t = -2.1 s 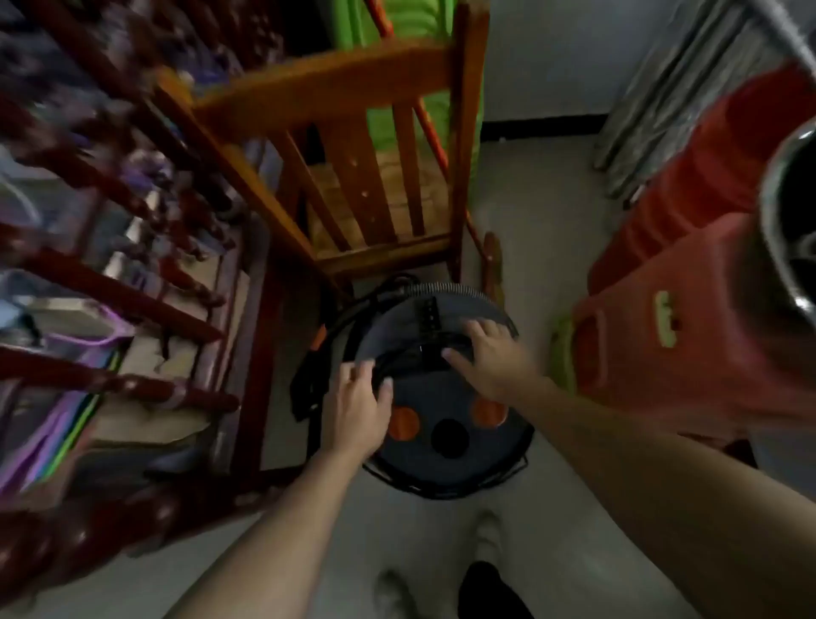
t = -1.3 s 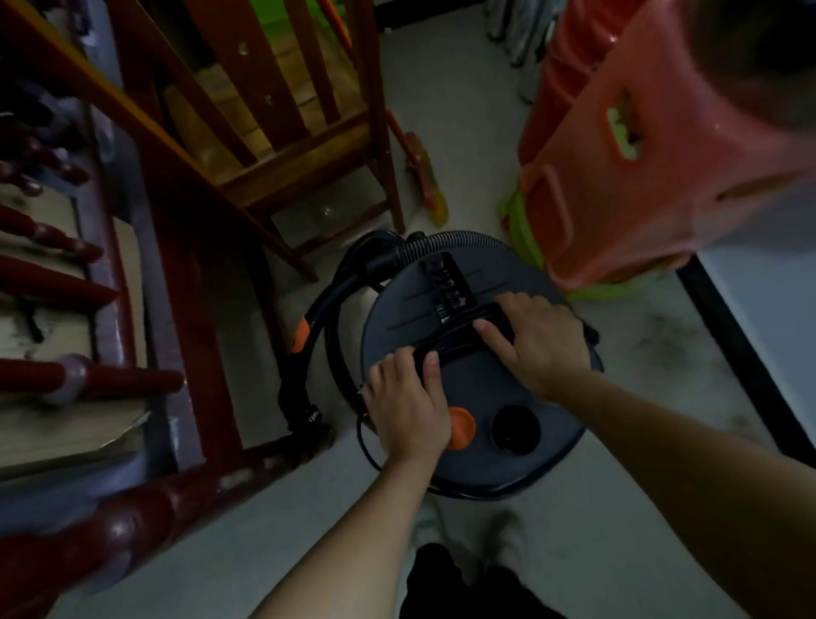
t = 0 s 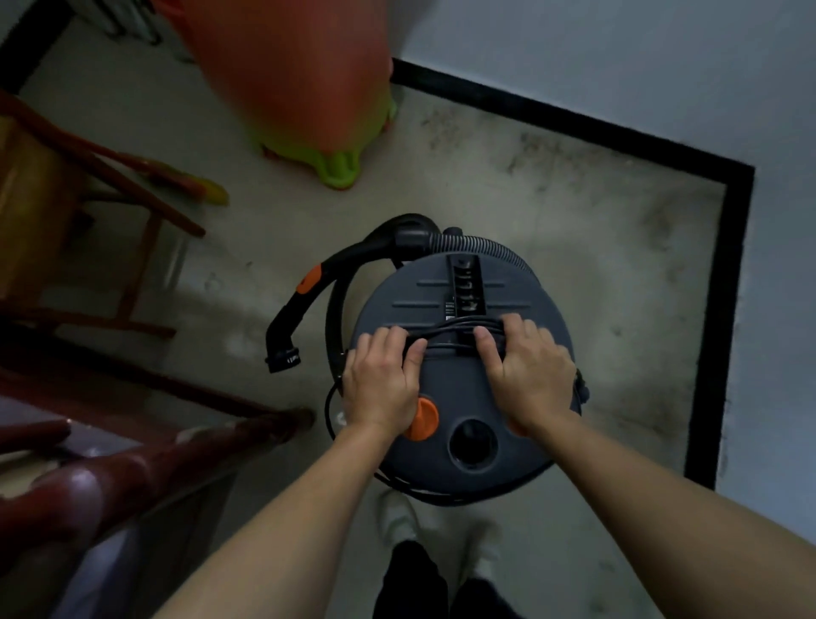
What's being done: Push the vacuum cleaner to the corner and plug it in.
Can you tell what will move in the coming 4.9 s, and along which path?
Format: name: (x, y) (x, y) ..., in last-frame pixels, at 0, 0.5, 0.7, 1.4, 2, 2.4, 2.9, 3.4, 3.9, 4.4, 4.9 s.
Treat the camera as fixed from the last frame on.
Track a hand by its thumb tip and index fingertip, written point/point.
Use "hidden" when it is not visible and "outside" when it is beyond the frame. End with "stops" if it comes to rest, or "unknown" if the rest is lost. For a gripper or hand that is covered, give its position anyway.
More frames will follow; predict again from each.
grey canister vacuum cleaner: (459, 376) (446, 456) (437, 502) (398, 581) (375, 571) stops
black power cord with plug: (446, 332) (457, 522) (452, 612) outside outside hidden outside outside outside outside outside
ribbed vacuum hose with black and orange nozzle handle: (446, 243) (478, 422) (483, 499) outside outside stops
left hand: (418, 339)/(403, 351) (422, 539)/(406, 534) outside outside outside unknown
right hand: (481, 329)/(503, 336) (496, 536)/(519, 515) outside/(517, 598) outside outside unknown

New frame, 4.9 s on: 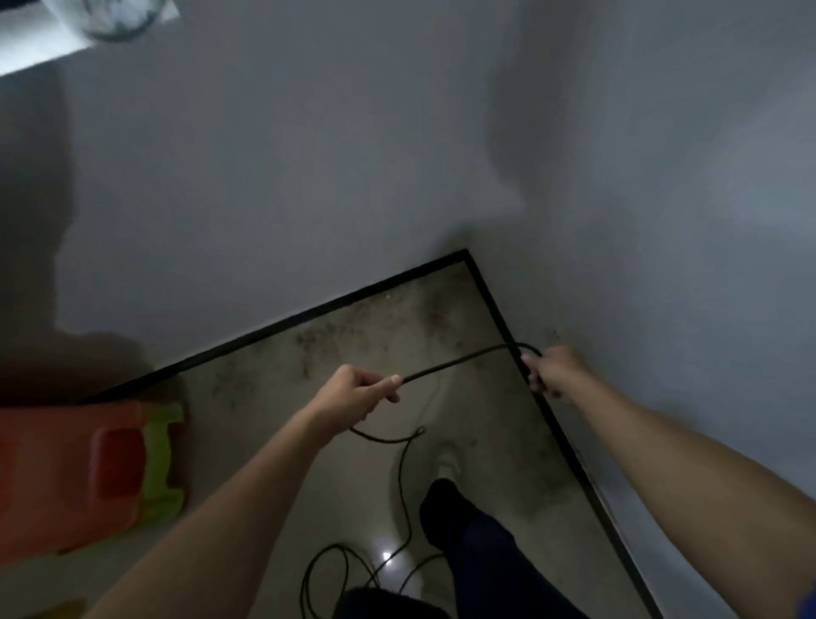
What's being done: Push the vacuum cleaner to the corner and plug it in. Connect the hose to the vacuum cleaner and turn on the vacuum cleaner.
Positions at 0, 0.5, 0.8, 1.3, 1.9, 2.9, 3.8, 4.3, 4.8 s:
black power cord with plug: (402, 447) (441, 394) (443, 383) (449, 381) (446, 388) (351, 522) outside outside outside
left hand: (401, 375)/(396, 403) (428, 376)/(418, 387) (432, 368)/(421, 375) (432, 371)/(424, 379) (429, 375)/(412, 389) (306, 540)/(295, 545) outside outside outside
right hand: (528, 357)/(528, 369) (548, 348)/(543, 346) (535, 349)/(529, 349) (540, 339)/(536, 338) (550, 334)/(543, 336) (413, 430)/(425, 433) outside outside outside

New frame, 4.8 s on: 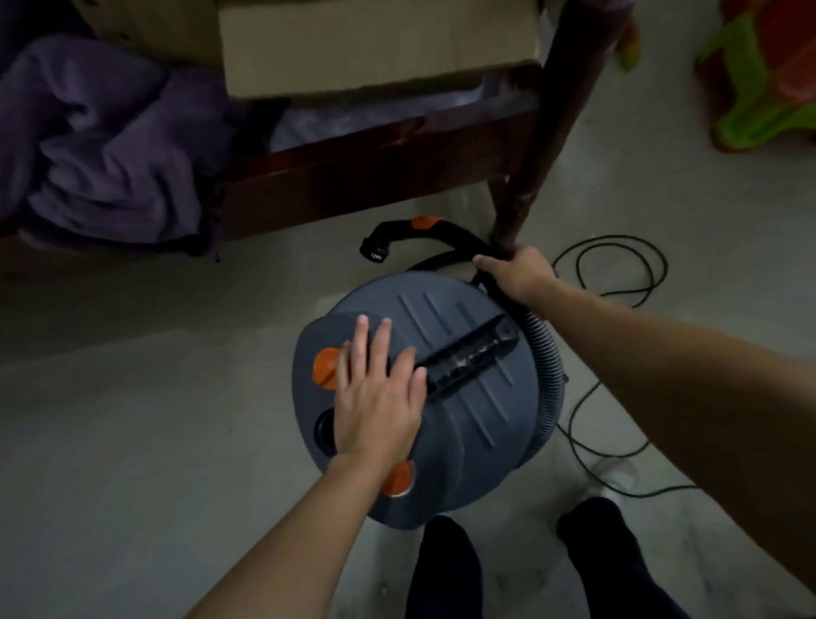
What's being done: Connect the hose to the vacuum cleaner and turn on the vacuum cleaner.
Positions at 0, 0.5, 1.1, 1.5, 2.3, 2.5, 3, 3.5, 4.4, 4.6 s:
grey canister vacuum cleaner: (421, 393) (423, 375) stops
ribbed vacuum hose with black and orange nozzle handle: (542, 345) (604, 422) (447, 539) (504, 325) (619, 240) (576, 250) (524, 247) (558, 251) (578, 290) (580, 312)
left hand: (418, 368)/(407, 355) (418, 363)/(406, 341) (280, 475)/(309, 473) (265, 131)/(245, 141) (481, 157)/(464, 183) (359, 301)/(329, 320) (319, 370)/(338, 351) (375, 425)/(353, 473) (395, 458)/(392, 485) (400, 446)/(373, 470)
right hand: (472, 253)/(492, 255) (563, 326)/(569, 328) (593, 445)/(577, 454) outside (647, 370)/(680, 355) (616, 352)/(643, 337) (571, 326)/(589, 304) (607, 352)/(630, 335) (628, 398)/(654, 378) (650, 420)/(677, 392)

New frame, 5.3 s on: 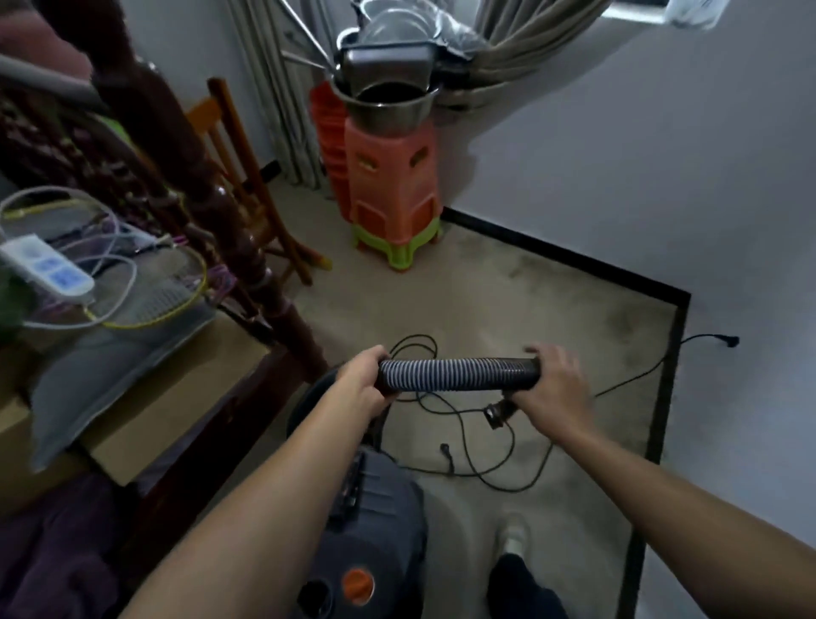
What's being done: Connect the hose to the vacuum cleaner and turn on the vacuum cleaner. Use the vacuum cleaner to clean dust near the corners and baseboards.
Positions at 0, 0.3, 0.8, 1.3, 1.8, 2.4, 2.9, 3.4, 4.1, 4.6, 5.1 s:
ribbed vacuum hose with black and orange nozzle handle: (453, 374) (493, 321) (517, 246) (499, 204) (486, 212) (473, 274) (459, 274) (465, 282) (455, 303) (468, 286) (466, 284)
left hand: (395, 359)/(393, 365) (447, 265)/(437, 269) (440, 193)/(410, 210) (451, 188)/(422, 207) (453, 207)/(441, 224) (445, 266)/(425, 268) (439, 259)/(426, 258) (438, 267)/(435, 273) (424, 285)/(422, 287) (444, 259)/(439, 262) (442, 268)/(434, 276)
right hand: (506, 393)/(523, 356) (588, 330)/(568, 337) (603, 197)/(615, 196) (541, 142)/(549, 137) (507, 169)/(513, 165) (477, 235)/(481, 234) (465, 236)/(467, 238) (467, 245)/(469, 244) (445, 264)/(448, 265) (490, 252)/(492, 252) (487, 246)/(489, 246)

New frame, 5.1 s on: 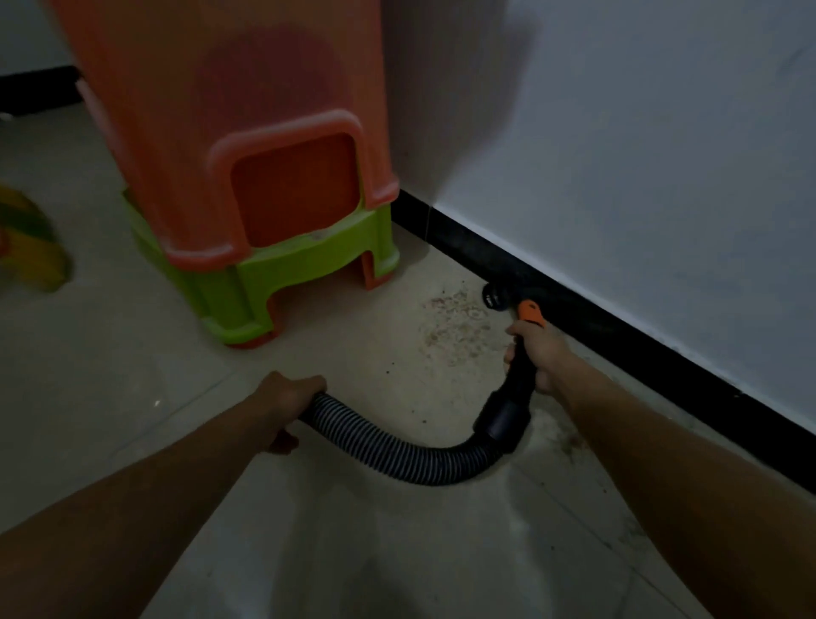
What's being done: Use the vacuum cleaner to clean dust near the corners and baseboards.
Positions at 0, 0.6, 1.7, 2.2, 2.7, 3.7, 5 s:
ribbed vacuum hose with black and orange nozzle handle: (402, 461) (377, 433) (417, 574) (414, 618) (411, 510) (410, 486) (419, 588)
left hand: (328, 383)/(301, 400) (302, 370)/(295, 384) (354, 422)/(345, 428) (364, 433)/(356, 433) (331, 402)/(325, 400) (327, 391)/(305, 397) (341, 444)/(337, 453)
right hand: (505, 336)/(514, 337) (474, 313)/(480, 318) (516, 427)/(520, 431) (498, 438)/(503, 443) (492, 371)/(497, 377) (457, 340)/(465, 342) (461, 408)/(472, 403)

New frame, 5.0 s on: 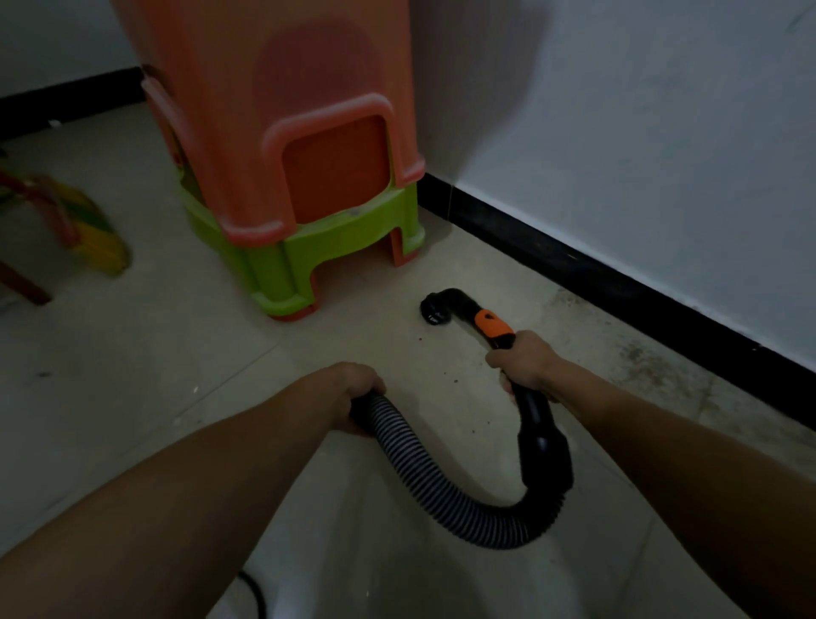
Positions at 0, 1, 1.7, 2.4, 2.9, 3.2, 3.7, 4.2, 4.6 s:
ribbed vacuum hose with black and orange nozzle handle: (459, 514) (480, 564) outside outside outside outside outside outside outside
left hand: (384, 393)/(381, 403) (387, 464)/(375, 410) (347, 543)/(357, 507) (403, 606)/(411, 571) outside/(346, 594) outside outside outside outside
right hand: (491, 362)/(500, 359) (546, 404)/(553, 409) (542, 456)/(551, 451) (617, 568)/(625, 553) (601, 556)/(607, 542) outside outside outside outside

